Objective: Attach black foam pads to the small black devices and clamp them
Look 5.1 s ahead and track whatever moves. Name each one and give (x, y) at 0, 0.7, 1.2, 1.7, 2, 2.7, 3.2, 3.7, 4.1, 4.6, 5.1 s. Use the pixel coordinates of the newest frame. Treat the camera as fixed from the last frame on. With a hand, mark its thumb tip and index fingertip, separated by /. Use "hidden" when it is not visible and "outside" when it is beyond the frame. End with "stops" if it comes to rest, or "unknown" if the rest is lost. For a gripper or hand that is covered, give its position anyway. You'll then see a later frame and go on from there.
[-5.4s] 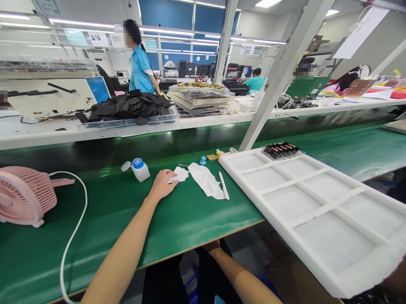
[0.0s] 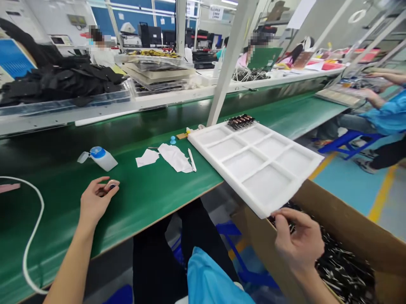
rose-gold smartwatch body: (110, 185) (131, 175) (131, 175) (124, 173) (126, 175) (126, 172) (134, 175) (139, 173) (138, 176) stops
black foam pad: hidden hidden (86, 111) (128, 148) (131, 170) (143, 167) (141, 166) (137, 165) (137, 167) stops
left hand: (120, 185)/(112, 179) (135, 176)/(135, 174) (135, 177)/(135, 175) (126, 172)/(127, 171) (123, 171)/(126, 170) (127, 173)/(125, 169) (130, 177)/(130, 176) (120, 173)/(122, 163) (133, 176)/(131, 172) (132, 174)/(130, 175) (131, 174)/(129, 176)
right hand: (278, 215)/(282, 214) (151, 156)/(155, 153) (84, 107)/(86, 114) (126, 148)/(136, 152) (131, 173)/(139, 175) (145, 166)/(150, 169) (143, 167)/(137, 176) (139, 169)/(141, 172) (139, 172)/(139, 174) (143, 169)/(138, 175) (143, 168)/(139, 175)

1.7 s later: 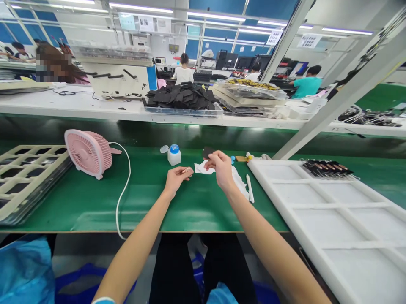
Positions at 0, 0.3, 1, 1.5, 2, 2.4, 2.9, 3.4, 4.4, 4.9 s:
rose-gold smartwatch body: (188, 171) (189, 173) (191, 171) (199, 176) stops
black foam pad: (208, 153) (199, 171) (205, 172) (207, 171) (208, 169) (207, 171) (206, 171) (207, 172) (210, 170) (204, 170)
left hand: (194, 171)/(192, 170) (193, 169)/(192, 168) (196, 172)/(195, 169) (199, 177)/(203, 177) (196, 171)/(198, 164) (204, 178)/(202, 173) (203, 176)/(199, 175) (203, 175)/(198, 176) (205, 175)/(200, 173) (201, 177)/(201, 170)
right hand: (208, 153)/(212, 159) (201, 174)/(202, 178) (208, 172)/(210, 176) (213, 174)/(203, 178) (210, 174)/(208, 177) (208, 177)/(206, 178) (215, 176)/(206, 179) (215, 175)/(207, 179) (206, 178)/(206, 175) (202, 179)/(202, 176)

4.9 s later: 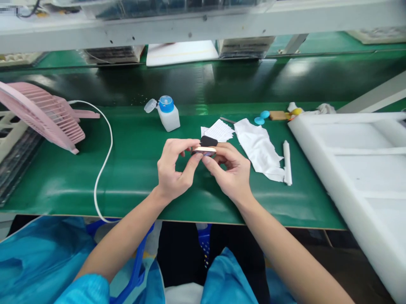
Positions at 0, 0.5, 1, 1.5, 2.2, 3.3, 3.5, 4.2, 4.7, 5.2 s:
rose-gold smartwatch body: (204, 150) (200, 157) (203, 154) (198, 156) (204, 154) (205, 151) (204, 148) (194, 143) (198, 145) (199, 147)
black foam pad: (209, 141) (200, 152) (192, 162) (197, 153) (204, 142) (214, 138) (217, 139) (205, 144) (204, 148) (203, 148)
left hand: (200, 155)/(200, 144) (202, 159)/(194, 146) (207, 165)/(199, 145) (197, 156)/(196, 143) (198, 155)/(201, 152) (175, 145)/(183, 155) (187, 140)/(198, 148) (195, 141)/(191, 138) (200, 147)/(196, 137) (199, 146)/(197, 141)
right hand: (204, 157)/(204, 152) (198, 163)/(196, 164) (203, 160)/(198, 166) (196, 164)/(197, 164) (200, 160)/(200, 153) (207, 153)/(206, 148) (210, 150)/(208, 146) (205, 151)/(215, 138) (208, 148)/(209, 144) (207, 148)/(210, 141)

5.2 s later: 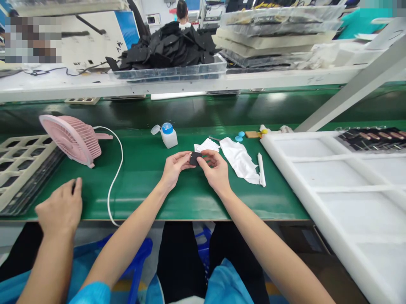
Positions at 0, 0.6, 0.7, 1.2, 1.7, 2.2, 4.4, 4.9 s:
rose-gold smartwatch body: (193, 158) (193, 159) (193, 159) (196, 169) (216, 179) (218, 192) (216, 236) (240, 246)
black foam pad: (196, 159) (195, 161) (195, 161) (198, 173) (213, 182) (217, 195) (216, 243) (236, 245)
left hand: (192, 156)/(192, 154) (196, 161)/(192, 155) (195, 162)/(192, 155) (201, 171)/(198, 163) (224, 186)/(216, 175) (223, 199)/(213, 188) (219, 247)/(211, 231) (244, 248)/(237, 235)
right hand: (199, 158)/(201, 154) (197, 159)/(196, 156) (197, 159)/(196, 157) (198, 167)/(198, 168) (219, 182)/(215, 179) outside outside outside

